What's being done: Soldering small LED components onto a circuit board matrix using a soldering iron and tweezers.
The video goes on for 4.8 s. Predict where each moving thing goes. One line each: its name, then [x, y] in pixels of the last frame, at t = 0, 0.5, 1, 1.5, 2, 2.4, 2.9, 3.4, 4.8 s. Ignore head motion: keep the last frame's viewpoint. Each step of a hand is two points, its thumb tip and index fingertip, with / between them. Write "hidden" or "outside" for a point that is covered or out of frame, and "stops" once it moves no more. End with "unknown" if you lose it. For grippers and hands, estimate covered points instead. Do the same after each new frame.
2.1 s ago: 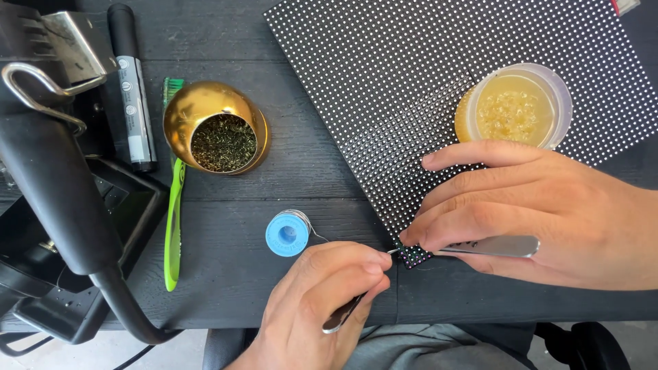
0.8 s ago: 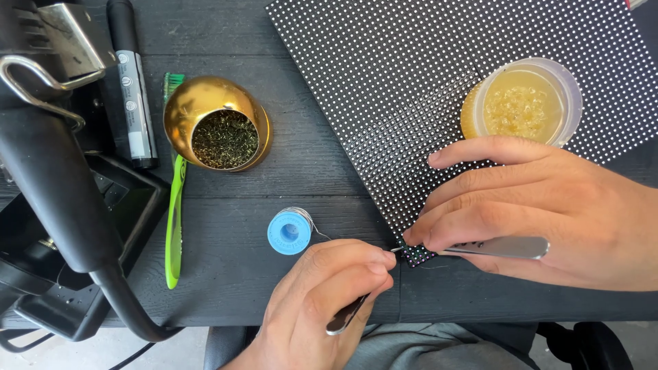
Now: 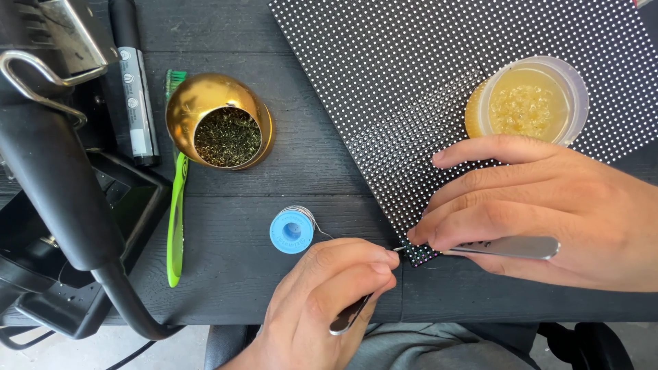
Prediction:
black curved tweezers: [358, 304] [358, 305] [358, 305] [358, 305] [358, 304] [362, 307] [364, 306] [363, 309] [366, 315]

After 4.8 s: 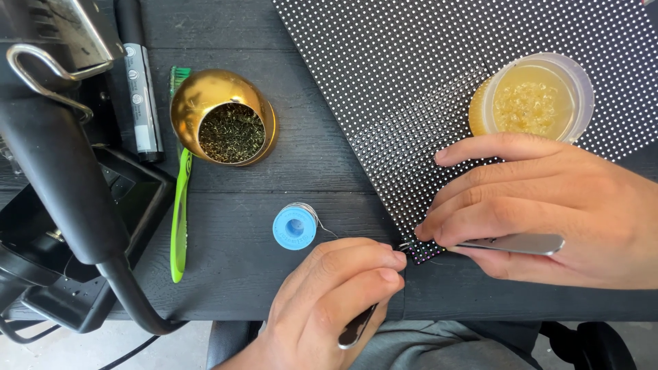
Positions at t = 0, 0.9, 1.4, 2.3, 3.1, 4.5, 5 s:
black curved tweezers: [366, 310] [371, 310] [360, 309] [350, 293] [364, 304] [356, 306] [345, 273]
silver perforated tweezers: [501, 244] [500, 244] [502, 242] [499, 237] [497, 233] [498, 234] [585, 250]
left hand: [393, 279]/[389, 275] [393, 281]/[391, 274] [388, 280]/[383, 279] [379, 287]/[366, 287] [398, 289]/[390, 287] [389, 291]/[379, 291] [366, 300]/[350, 307]
right hand: [458, 251]/[435, 236] [458, 251]/[435, 236] [458, 246]/[434, 233] [466, 256]/[441, 240] [462, 249]/[438, 238] [466, 255]/[443, 239] [527, 277]/[509, 258]

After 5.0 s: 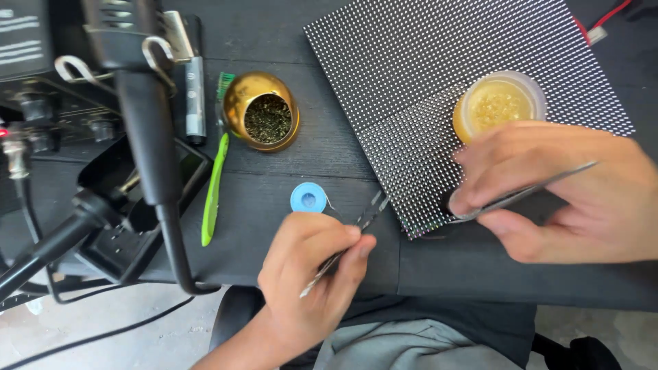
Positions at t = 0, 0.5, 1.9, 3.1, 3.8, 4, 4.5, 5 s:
black curved tweezers: [347, 242] [349, 198] stops
silver perforated tweezers: [522, 194] [576, 218] hidden hidden hidden hidden hidden hidden
blue solder wire spool: [308, 199] [308, 199] [509, 191] [465, 223] [450, 222] stops
black-handled soldering iron: [64, 236] [64, 236] [31, 361] hidden [388, 280] [388, 280] [394, 281] [395, 284]
left hand: [364, 239]/[352, 236] [367, 254]/[357, 226] outside unknown
right hand: [485, 221]/[471, 203] [599, 237]/[596, 220] [503, 275]/[543, 229] [433, 215]/[423, 195] [421, 212]/[409, 198] stops

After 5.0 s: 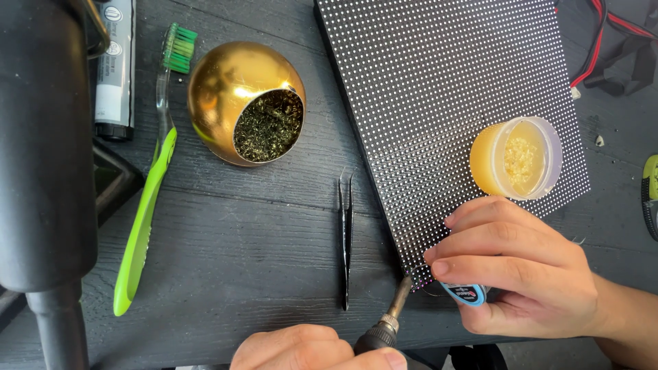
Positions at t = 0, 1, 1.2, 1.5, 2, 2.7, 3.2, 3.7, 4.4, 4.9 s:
left hand: [380, 360]/[384, 357] [360, 339]/[381, 325] [371, 360]/[384, 344] unknown

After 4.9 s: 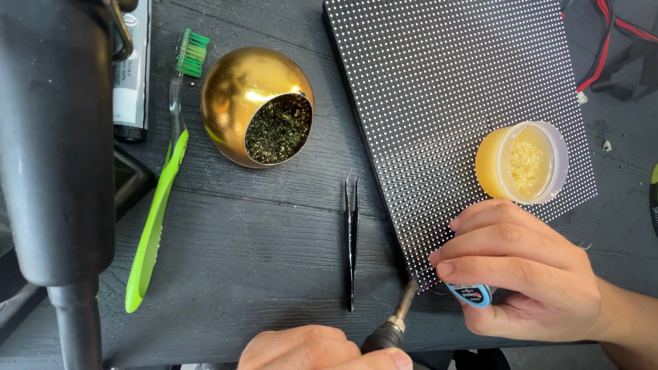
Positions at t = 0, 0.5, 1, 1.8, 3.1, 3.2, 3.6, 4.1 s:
blue solder wire spool: [471, 291] [471, 292] [484, 287] [579, 128] [559, 114] stops
black-handled soldering iron: [383, 340] hidden hidden hidden hidden hidden outside outside
right hand: [456, 284]/[449, 270] [458, 286]/[448, 271] [475, 302]/[469, 270] [582, 179]/[613, 125] outside outside outside outside

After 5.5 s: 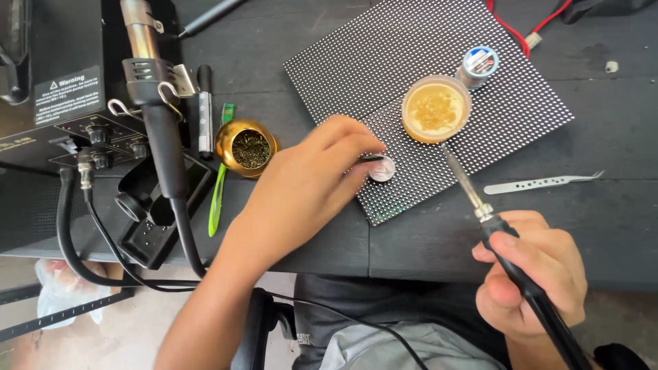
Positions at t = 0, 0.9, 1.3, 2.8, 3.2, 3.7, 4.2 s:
black curved tweezers: [362, 159] [307, 205] [328, 209] [332, 201] [336, 196] stops
black-handled soldering iron: [501, 237] [446, 272] [439, 267] [483, 225] [426, 187] [408, 170] [401, 167]
left hand: [372, 174]/[377, 151] [324, 187]/[328, 180] [346, 188]/[341, 180] [343, 187]/[338, 183] [336, 188]/[333, 186] [328, 190]/[324, 184] [330, 192]/[324, 186]
right hand: [505, 291]/[503, 243] [436, 277]/[457, 282] [436, 288]/[449, 273] [430, 253]/[420, 241] [368, 210]/[385, 197] [359, 192]/[373, 193] [357, 187]/[369, 189]

